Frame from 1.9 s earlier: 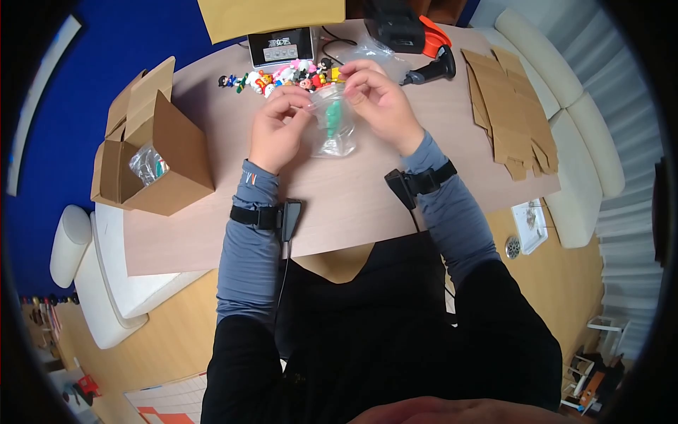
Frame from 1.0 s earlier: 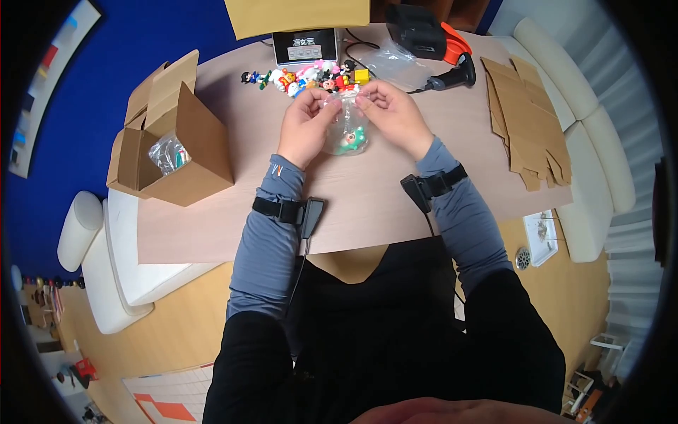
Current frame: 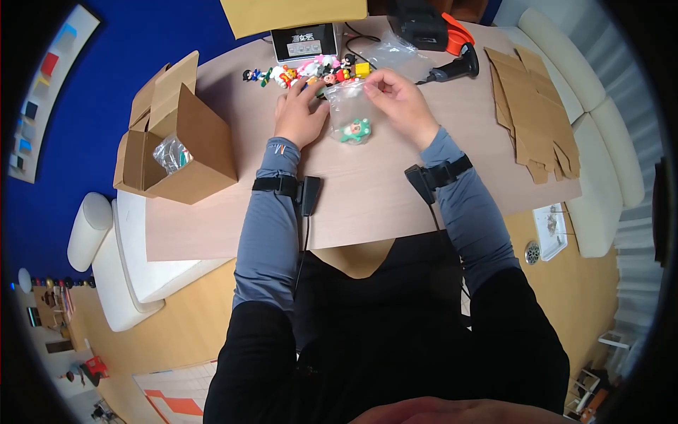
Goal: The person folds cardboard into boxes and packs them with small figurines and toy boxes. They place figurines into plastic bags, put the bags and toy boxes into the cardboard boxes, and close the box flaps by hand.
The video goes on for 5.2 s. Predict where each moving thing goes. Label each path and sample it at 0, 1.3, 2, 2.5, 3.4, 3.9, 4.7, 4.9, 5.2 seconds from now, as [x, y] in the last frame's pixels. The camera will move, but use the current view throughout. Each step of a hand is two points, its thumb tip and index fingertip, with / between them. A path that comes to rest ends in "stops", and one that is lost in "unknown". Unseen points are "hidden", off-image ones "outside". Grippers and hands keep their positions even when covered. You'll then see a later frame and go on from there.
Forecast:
clear plastic bag with green figurine: [350, 114] [345, 122] [362, 121] [360, 118] [348, 112] [348, 114] [352, 120] [354, 121] [347, 117]
mint green and orange figurine: [318, 89] [323, 85] [355, 105] [356, 117] [343, 121] [342, 123] [350, 126] [352, 128] [344, 125]
left hand: [326, 106]/[322, 86] [320, 85]/[313, 71] [344, 107]/[345, 97] [340, 104]/[345, 103] [336, 95]/[340, 97] [334, 94]/[337, 101] [340, 101]/[339, 105] [345, 101]/[346, 104] [326, 93]/[330, 95]
right hand: [365, 88]/[364, 88] [354, 106]/[355, 103] [363, 92]/[362, 90] [363, 91]/[362, 90] [360, 94]/[358, 95] [358, 93]/[358, 96] [355, 100]/[357, 95] [355, 101]/[358, 97] [357, 95]/[358, 95]

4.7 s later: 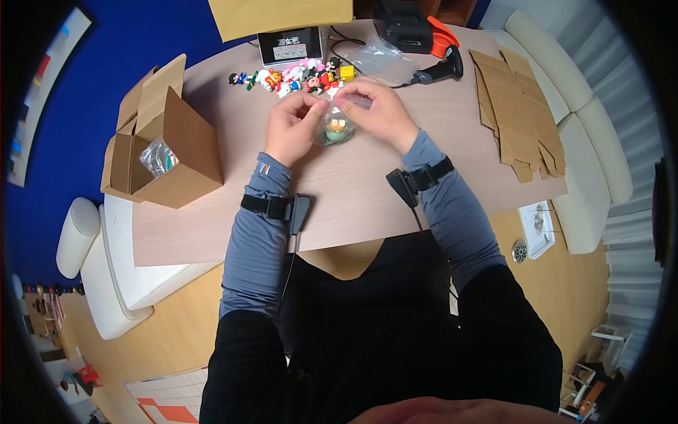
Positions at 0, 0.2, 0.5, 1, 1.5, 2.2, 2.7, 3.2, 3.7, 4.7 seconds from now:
clear plastic bag with green figurine: [337, 123] [339, 124] [332, 120] [329, 119] [311, 114] [108, 148] [148, 156] [143, 169] stops
mint green and orange figurine: [335, 129] [337, 131] [329, 128] [324, 129] [306, 123] [112, 162] [128, 167] [141, 171] [152, 175] [152, 175]
clear plastic zip bag: hidden hidden hidden hidden hidden hidden hidden hidden [385, 60] [323, 101]
left hand: [325, 104]/[324, 108] [329, 104]/[330, 107] [311, 96]/[315, 99] [323, 106]/[322, 105] [294, 91]/[299, 85] [83, 148]/[87, 136] [131, 142]/[131, 136] [294, 112]/[297, 107] [328, 102]/[331, 99] [311, 91]/[311, 85]
right hand: [340, 103]/[342, 99] [340, 105]/[343, 101] [342, 98]/[343, 98] [343, 101]/[343, 99] [352, 86]/[349, 88] [365, 84]/[364, 88] [368, 87]/[366, 92] [380, 79]/[381, 78] [369, 73]/[370, 74] [338, 90]/[332, 78]

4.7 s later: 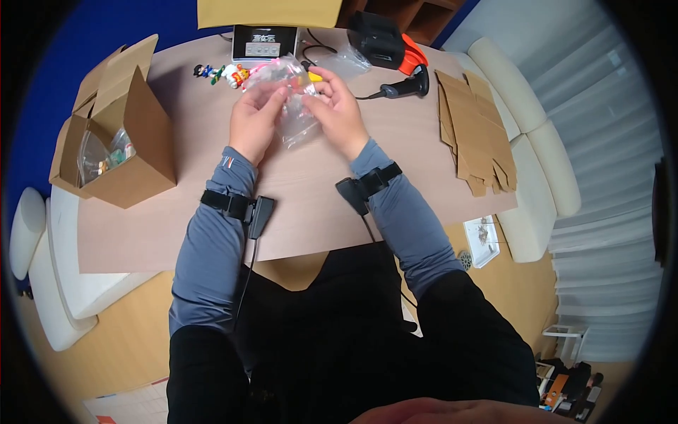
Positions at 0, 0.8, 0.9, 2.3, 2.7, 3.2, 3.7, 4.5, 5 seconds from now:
clear plastic zip bag: [290, 104] [290, 81] [297, 77] [368, 76] [327, 93] [315, 104] [319, 102] [316, 90] [313, 84]
blue and white figurine: [266, 104] [266, 104] [266, 104] [266, 104] [259, 98] [261, 101] [299, 96] [296, 112] [290, 107]
left hand: [283, 91]/[283, 85] [282, 93]/[254, 84] [296, 101]/[268, 84] [253, 96]/[246, 94] [258, 110]/[251, 96] [260, 104]/[253, 93] [293, 104]/[289, 86] [303, 120]/[297, 103] [299, 116]/[290, 100]
right hand: [311, 93]/[307, 80] [310, 91]/[310, 94] [313, 90]/[313, 93] [376, 76]/[376, 84] [324, 95]/[328, 100] [317, 97]/[321, 103] [318, 92]/[319, 101] [300, 105]/[303, 115] [298, 107]/[299, 117]

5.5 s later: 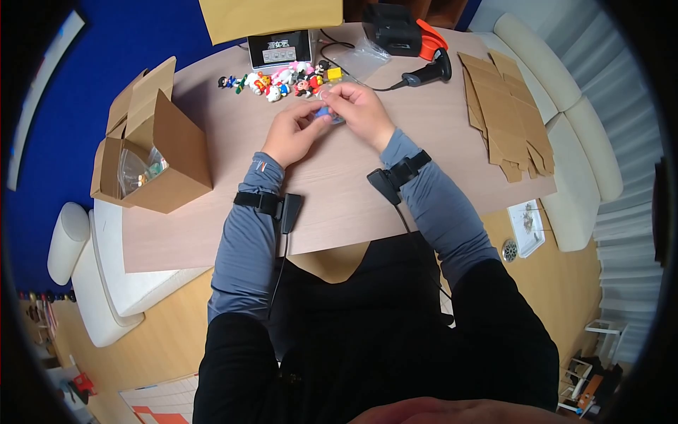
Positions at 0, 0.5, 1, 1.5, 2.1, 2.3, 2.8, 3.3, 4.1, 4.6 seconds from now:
clear plastic zip bag: [333, 103] [304, 87] [310, 91] [316, 103] [297, 106] [300, 113] [311, 110] [323, 108] stops
blue and white figurine: [327, 113] [303, 99] [315, 101] [319, 110] [302, 112] [300, 120] [307, 125] [320, 124] [322, 129] [322, 131]
left hand: [323, 116]/[326, 106] [283, 91]/[292, 89] [297, 95]/[301, 97] [302, 97]/[300, 96] [283, 90]/[282, 88] [295, 93]/[295, 90] [297, 94]/[294, 82] [302, 94]/[305, 88] [300, 95]/[307, 100] [298, 92]/[304, 105]
right hand: [326, 93]/[322, 103] [330, 99]/[329, 96] [320, 110]/[320, 90] [324, 94]/[321, 80] [321, 102]/[321, 80] [314, 126]/[311, 86] [316, 119]/[311, 106] [329, 97]/[321, 96] [330, 89]/[323, 90] [332, 89]/[332, 96]

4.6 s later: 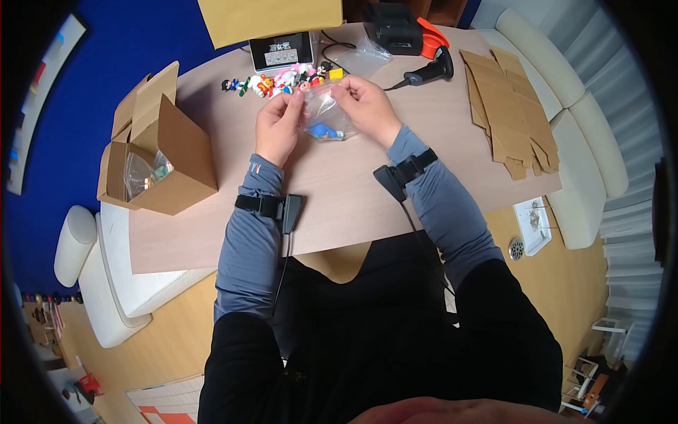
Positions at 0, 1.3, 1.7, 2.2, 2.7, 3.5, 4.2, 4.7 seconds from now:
clear plastic zip bag: [325, 113] [327, 125] [327, 128] [314, 128] [120, 147] [318, 134] stops
blue and white figurine: [324, 131] [329, 138] [327, 142] [313, 146] [135, 164] [231, 148] [315, 143] [315, 143]
large brown cardboard box with flaps: [164, 158] [164, 158] [164, 158] [164, 158] [164, 158] [176, 154] [298, 136] [312, 138]
left hand: [299, 94]/[306, 106] [313, 101]/[317, 103] [309, 101]/[313, 109] [288, 100]/[294, 106] [79, 141]/[88, 141] [205, 159]/[195, 159] [230, 92]/[208, 61] [228, 106]/[223, 75]
right hand: [333, 90]/[333, 97] [324, 98]/[326, 108] [323, 102]/[328, 114] [334, 91]/[333, 111] [330, 95]/[332, 111] [333, 95]/[335, 108] [351, 84]/[347, 97] [371, 70]/[354, 75]

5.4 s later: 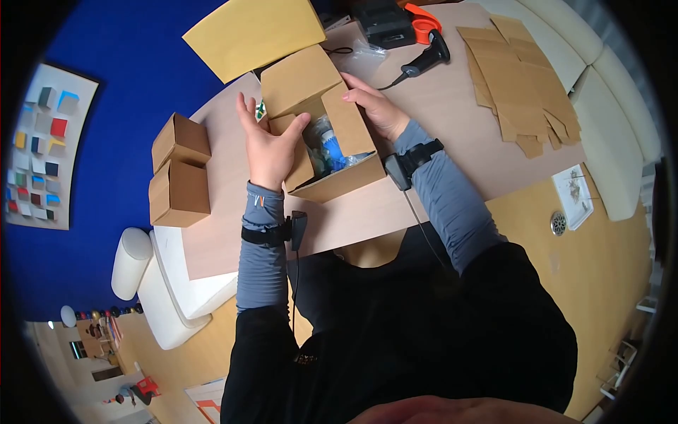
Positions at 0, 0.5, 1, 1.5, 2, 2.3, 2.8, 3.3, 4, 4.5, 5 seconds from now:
clear plastic zip bag: [331, 144] [333, 163] hidden hidden hidden hidden hidden hidden hidden [343, 128] [345, 125]
blue and white figurine: [333, 151] [335, 165] hidden hidden hidden hidden hidden hidden hidden hidden hidden
large brown cardboard box with flaps: [326, 146] [329, 157] [332, 161] [334, 161] [333, 160] [335, 153] [335, 131] [328, 129] [329, 133] stops
left hand: [303, 115]/[242, 96] [298, 137]/[241, 111] [340, 220]/[330, 157] [332, 199]/[340, 169] [346, 195]/[364, 165] [350, 184]/[371, 157] [348, 143]/[347, 113] [341, 141]/[335, 113] [336, 143]/[331, 108] [245, 79]/[260, 55] [334, 142]/[324, 135]
right hand: [345, 93]/[329, 78] [342, 101]/[323, 89] [349, 96]/[329, 94] [346, 110]/[328, 97] [347, 111]/[328, 97] [351, 107]/[331, 92] [358, 87]/[341, 85] [345, 129]/[345, 91] [360, 129]/[349, 90] [369, 133]/[356, 96] [366, 125]/[354, 92]

